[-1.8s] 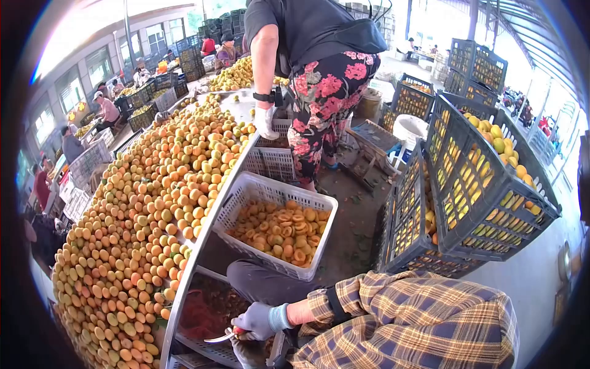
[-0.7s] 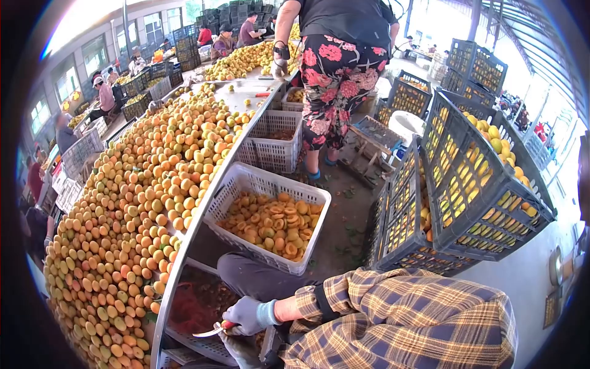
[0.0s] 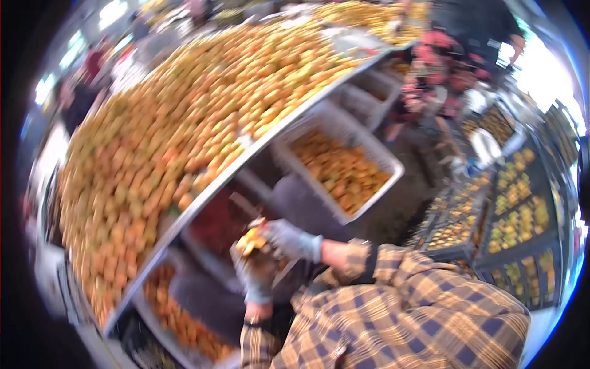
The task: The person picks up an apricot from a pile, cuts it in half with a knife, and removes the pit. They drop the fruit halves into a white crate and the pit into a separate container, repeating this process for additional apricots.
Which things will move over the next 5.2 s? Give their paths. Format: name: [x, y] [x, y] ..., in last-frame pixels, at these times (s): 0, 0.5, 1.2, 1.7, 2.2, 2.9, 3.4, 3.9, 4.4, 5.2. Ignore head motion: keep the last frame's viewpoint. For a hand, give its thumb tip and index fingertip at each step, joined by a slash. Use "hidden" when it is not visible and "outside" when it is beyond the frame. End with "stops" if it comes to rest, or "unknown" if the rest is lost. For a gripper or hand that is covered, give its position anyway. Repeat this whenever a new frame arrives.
red-handled curved knife: [254, 218] [241, 248] [261, 224] [260, 208] [256, 201] [246, 223] [243, 224] [244, 221] [262, 226] [266, 240]
yellow-orange apricot: [251, 242] [241, 250] [269, 261] [270, 262] [260, 255] [207, 253] hidden hidden hidden hidden
pale orange apricot: hidden [166, 188] [166, 188] [166, 188] [166, 188] [166, 188] [166, 188] [162, 179] [239, 221] [249, 231]
left hand: [238, 248]/[251, 237] [221, 248]/[238, 233] [251, 244]/[268, 241] [252, 243]/[270, 248] [240, 241]/[266, 245] [208, 251]/[205, 242] [158, 216]/[154, 209] [166, 185]/[158, 174] [238, 227]/[233, 208] [249, 232]/[249, 221]
right hand: [257, 231]/[252, 237] [251, 260]/[240, 243] [241, 233]/[242, 239] [249, 218]/[246, 231] [242, 214]/[243, 224] [254, 231]/[253, 223] [247, 236]/[246, 227] [246, 228]/[247, 227] [266, 233]/[271, 241] [273, 250]/[266, 251]

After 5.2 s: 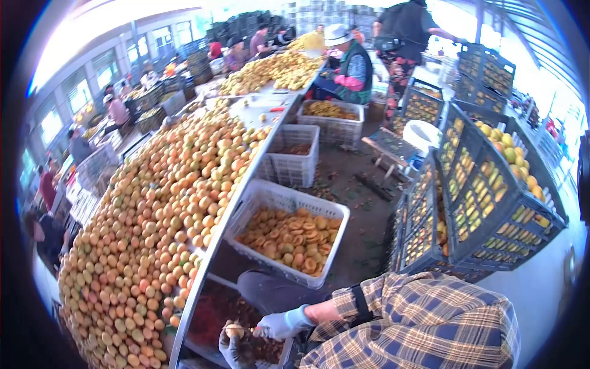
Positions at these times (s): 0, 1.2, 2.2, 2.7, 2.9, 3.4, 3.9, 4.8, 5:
red-handled curved knife: [253, 330] [244, 328] [248, 330] [247, 328] [246, 326] [248, 331] [251, 332] [239, 342] [238, 343]
pale orange apricot: [234, 330] [236, 327] [235, 327] [237, 324] [236, 325] [234, 326] [228, 329] [249, 342] [246, 339]
left hand: [233, 332]/[231, 323] [228, 330]/[241, 322] [237, 332]/[230, 320] [237, 329]/[238, 317] [239, 331]/[236, 319] [231, 330]/[236, 321] [219, 333]/[231, 325] [234, 336]/[247, 328] [243, 336]/[251, 324]
right hand: [262, 336]/[258, 338] [244, 332]/[251, 337] [246, 333]/[253, 335] [245, 329]/[251, 332] [244, 331]/[250, 336] [246, 332]/[252, 335] [248, 336]/[255, 333] [256, 346]/[247, 332] [253, 344]/[253, 333]

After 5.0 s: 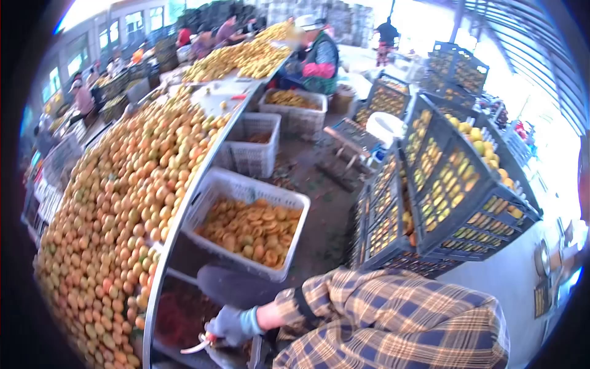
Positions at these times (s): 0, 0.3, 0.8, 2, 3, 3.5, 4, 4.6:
red-handled curved knife: [204, 343] [201, 338] [196, 304] [186, 312] [196, 278] [178, 282] [160, 285] [188, 329]
pale orange apricot: [212, 339] [207, 335] [198, 328] [224, 335] [211, 334] [210, 330] [196, 335] [202, 331]
left hand: [208, 336]/[215, 322] [200, 339]/[208, 328] [188, 334]/[195, 328] [208, 333]/[213, 323] [197, 333]/[214, 329] [195, 333]/[202, 322] [181, 340]/[189, 327] [186, 335]/[202, 325]
right hand: [219, 344]/[218, 332] [210, 341]/[213, 334] [199, 311]/[199, 321] [176, 324]/[183, 326] [187, 281]/[191, 293] [171, 289]/[176, 300] [155, 294]/[160, 304] [204, 333]/[194, 324]

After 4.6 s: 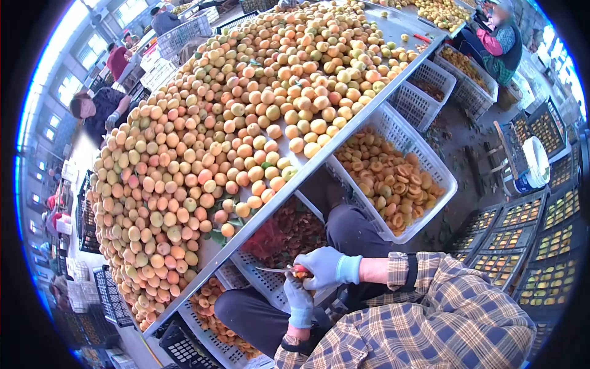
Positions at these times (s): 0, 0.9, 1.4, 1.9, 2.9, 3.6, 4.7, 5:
red-handled curved knife: [289, 269] [309, 231] [324, 221] [322, 230] [321, 253] [312, 256] [311, 262] [310, 264]
orange apricot: hidden hidden [292, 146] [317, 226] [306, 256] [305, 259] [290, 254] [291, 253]
left hand: [282, 273]/[302, 265] [221, 278]/[210, 267] [293, 153]/[289, 135] [314, 232]/[311, 219] [310, 266]/[308, 242] [310, 264]/[307, 247] [290, 259]/[287, 245] [300, 264]/[295, 245]
right hand: [305, 282]/[298, 266] [310, 250]/[306, 235] [321, 230]/[316, 216] [323, 237]/[319, 231] [321, 263]/[328, 264] [315, 265]/[323, 259] [310, 268]/[315, 265] [309, 272]/[310, 268]

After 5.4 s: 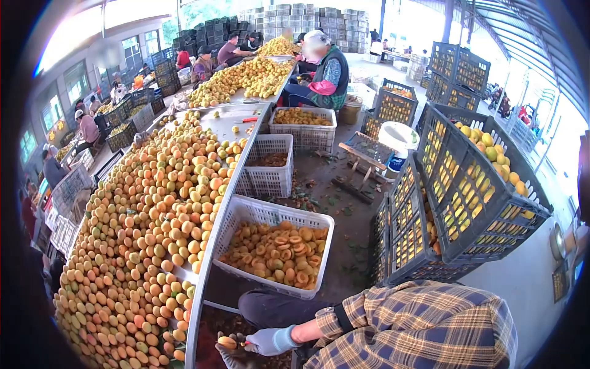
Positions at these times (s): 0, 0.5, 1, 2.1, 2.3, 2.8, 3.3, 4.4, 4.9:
red-handled curved knife: [244, 343] [244, 344] [245, 344] [233, 346] [236, 349] [229, 339] [218, 326] [221, 311] [250, 362]
orange apricot: [227, 343] [228, 342] [231, 344] [242, 346] [245, 348] [240, 351] [234, 354] [244, 354] outside
left hand: [228, 346]/[225, 334] [229, 347]/[227, 334] [236, 346]/[225, 335] [232, 347]/[244, 339] [233, 346]/[244, 339] [231, 347]/[235, 334] [218, 356]/[224, 340] [226, 355]/[239, 346] outside
right hand: [247, 349]/[253, 346] [246, 349]/[251, 346] [247, 349]/[251, 345] [251, 351]/[243, 338] [254, 351]/[244, 339] [233, 343]/[235, 341] [220, 340]/[213, 339] [217, 325]/[221, 332] [257, 367]/[249, 361]

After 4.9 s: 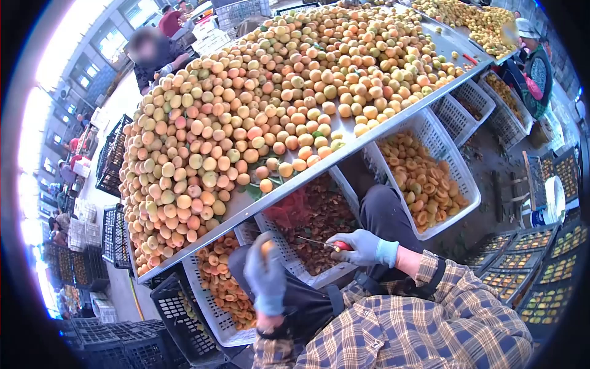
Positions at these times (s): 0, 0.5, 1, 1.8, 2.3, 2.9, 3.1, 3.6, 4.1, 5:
red-handled curved knife: [333, 245] [345, 213] [352, 225] [344, 237] [343, 237] [338, 240] [340, 234] [336, 240] [343, 238] [334, 242]
orange apricot: [266, 185] [265, 183] [322, 220] [333, 232] [338, 234] [333, 232] [336, 231] [326, 226] [327, 231] [328, 239]
left hand: [268, 247]/[265, 238] [270, 185]/[260, 180] [317, 226]/[320, 206] [330, 238]/[341, 228] [339, 237]/[347, 229] [337, 242]/[341, 224] [335, 237]/[345, 226] [317, 232]/[338, 224] [339, 239]/[353, 236] [312, 232]/[331, 228]
right hand: [334, 256]/[332, 244] [345, 219]/[340, 224] [354, 233]/[355, 240] [342, 244]/[343, 248] [339, 246]/[339, 248] [338, 245]/[338, 249] [338, 240]/[338, 245] [336, 247]/[341, 247] [346, 252]/[345, 233] [333, 253]/[327, 242]

